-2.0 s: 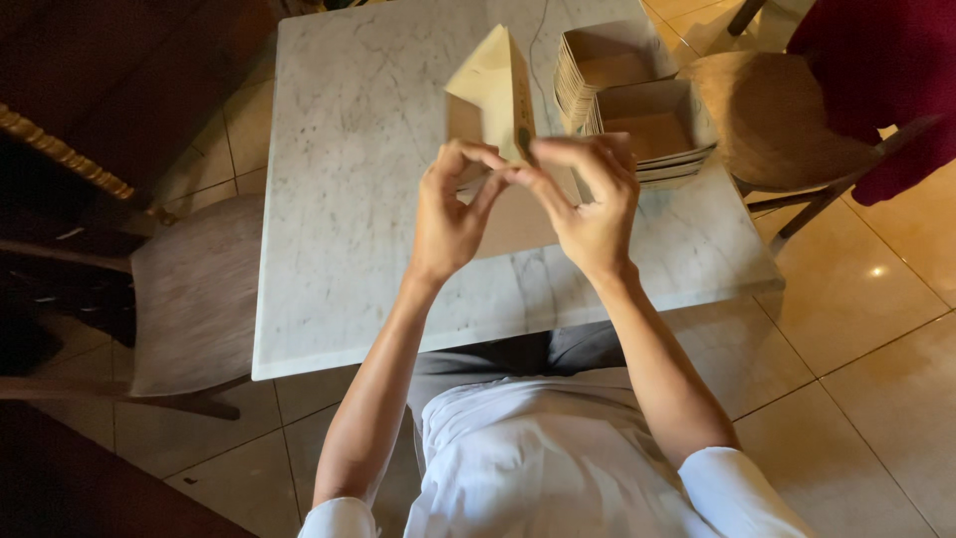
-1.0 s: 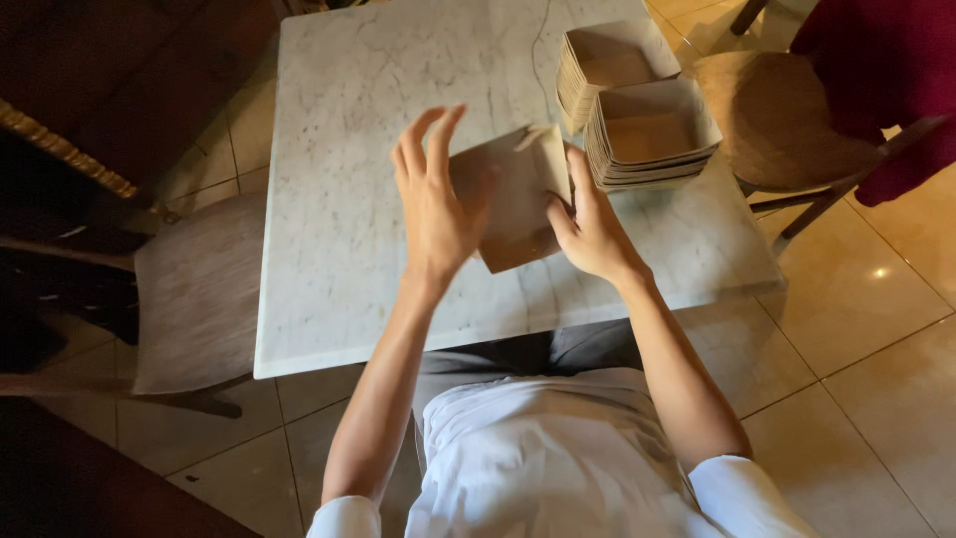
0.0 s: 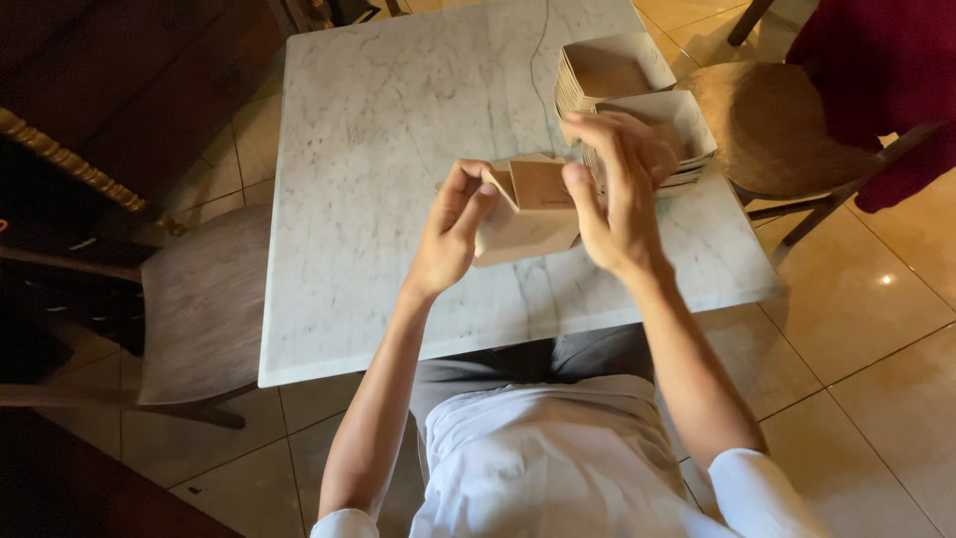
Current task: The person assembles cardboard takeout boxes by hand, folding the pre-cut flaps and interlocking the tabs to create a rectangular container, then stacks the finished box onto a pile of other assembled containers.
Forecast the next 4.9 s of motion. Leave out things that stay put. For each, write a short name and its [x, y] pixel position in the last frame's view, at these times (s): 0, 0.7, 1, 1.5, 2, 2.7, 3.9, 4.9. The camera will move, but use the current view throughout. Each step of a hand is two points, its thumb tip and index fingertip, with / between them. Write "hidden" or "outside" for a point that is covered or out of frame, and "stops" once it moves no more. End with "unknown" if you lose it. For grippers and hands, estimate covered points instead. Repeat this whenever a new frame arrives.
brown cardboard takeout box: [526, 197] [523, 199] [527, 202] [523, 211] [524, 208] [519, 167] [630, 35] [590, 45]
left hand: [486, 186]/[496, 186] [470, 178]/[485, 183] [509, 184]/[505, 193] [516, 210]/[506, 186] [498, 191]/[495, 182] [463, 204]/[442, 174] [503, 242]/[477, 209] [494, 234]/[468, 214]
right hand: [573, 161]/[562, 125] [540, 169]/[546, 181] [530, 176]/[535, 196] [529, 185]/[541, 208] [536, 194]/[535, 201] [535, 220]/[541, 210] [644, 75]/outside [552, 32]/[563, 8]

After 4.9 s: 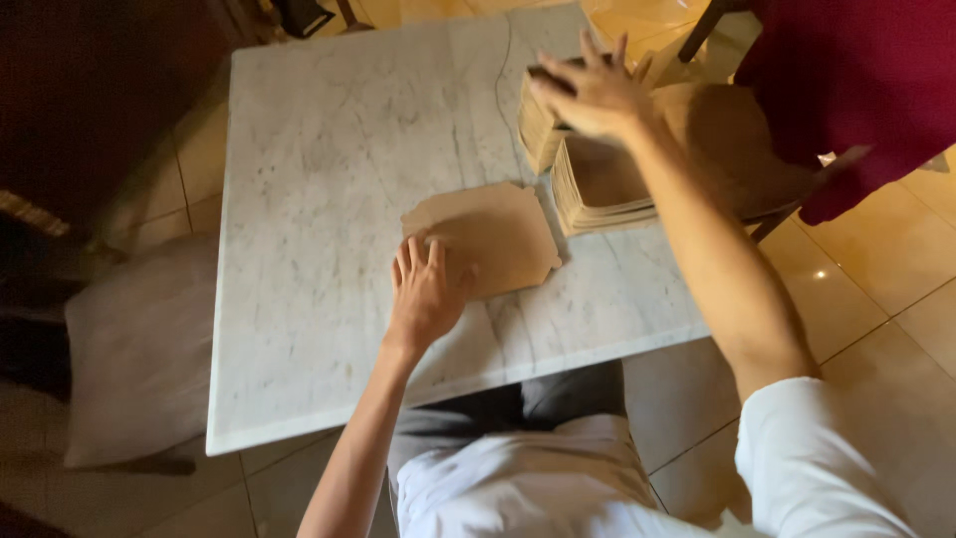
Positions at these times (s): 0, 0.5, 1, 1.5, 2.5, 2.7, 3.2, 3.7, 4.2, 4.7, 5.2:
brown cardboard takeout box: [568, 87] [502, 95] [509, 97] [590, 80] stops
pre-cut brown cardboard box blank: [481, 241] [481, 241] [481, 241] [481, 241] [487, 220] [483, 216] [481, 221] [487, 220] [486, 220] [489, 219] [482, 230]
left hand: [472, 270]/[446, 248] [449, 280]/[422, 252] [452, 278]/[425, 251] [501, 273]/[492, 237] [483, 267]/[484, 252] [467, 258]/[464, 242] [451, 253]/[457, 239] [454, 251]/[460, 236] [450, 252]/[458, 229] [475, 275]/[476, 273] [435, 251]/[437, 264]
right hand: [531, 76]/[541, 48] [465, 80]/[490, 38] [470, 86]/[502, 49] [530, 196]/[534, 170] [517, 266]/[514, 264] [512, 245]/[510, 245] [506, 245]/[494, 231] [478, 275]/[489, 232] [539, 249]/[555, 202] [485, 287]/[478, 285] [492, 292]/[484, 272]

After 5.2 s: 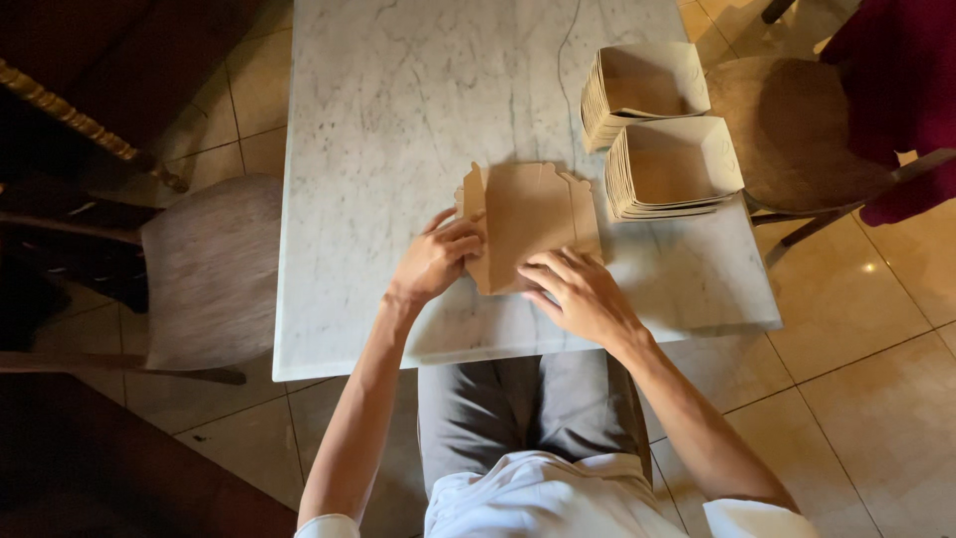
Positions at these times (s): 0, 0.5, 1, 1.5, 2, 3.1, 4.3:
left hand: [475, 245]/[476, 258] [476, 261]/[471, 277] [492, 263]/[480, 264] [494, 264]/[493, 252] [498, 266]/[492, 254] [475, 254]/[466, 247] [463, 272]/[477, 263]
right hand: [528, 292]/[521, 272] [527, 260]/[529, 263] [523, 241]/[526, 235] [499, 281]/[495, 252] [542, 293]/[546, 258] [509, 286]/[501, 279] [532, 277]/[517, 250]

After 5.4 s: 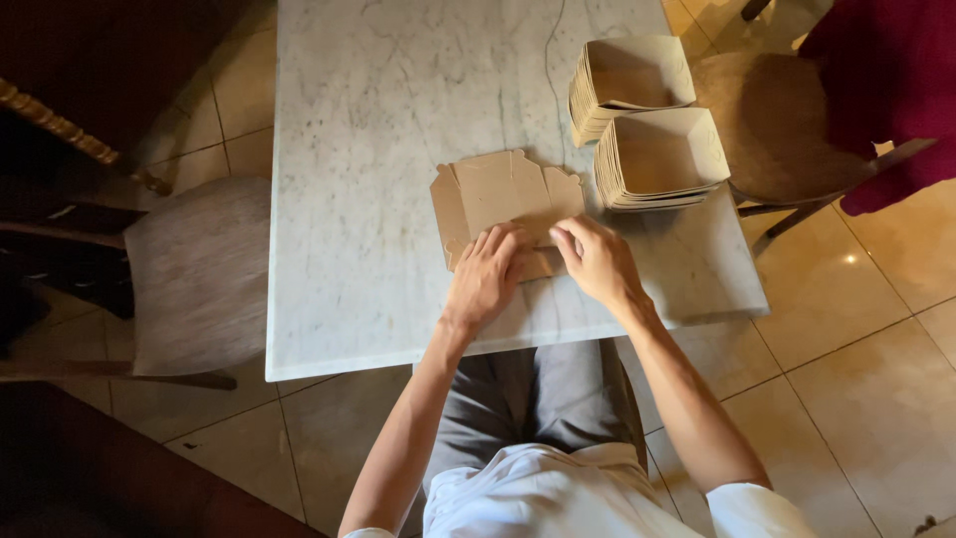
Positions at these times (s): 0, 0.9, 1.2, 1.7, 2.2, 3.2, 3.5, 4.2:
left hand: [525, 263]/[526, 241] [525, 257]/[529, 254] [527, 258]/[528, 253] [531, 277]/[536, 250] [471, 283]/[466, 280] [467, 245]/[455, 239] [467, 243]/[453, 232] [466, 252]/[461, 234]
right hand: [553, 235]/[554, 234] [550, 264]/[544, 248] [574, 264]/[564, 246] [548, 268]/[554, 266] [535, 267]/[536, 265] [518, 237]/[513, 223] [513, 236]/[509, 210] [500, 270]/[489, 254]

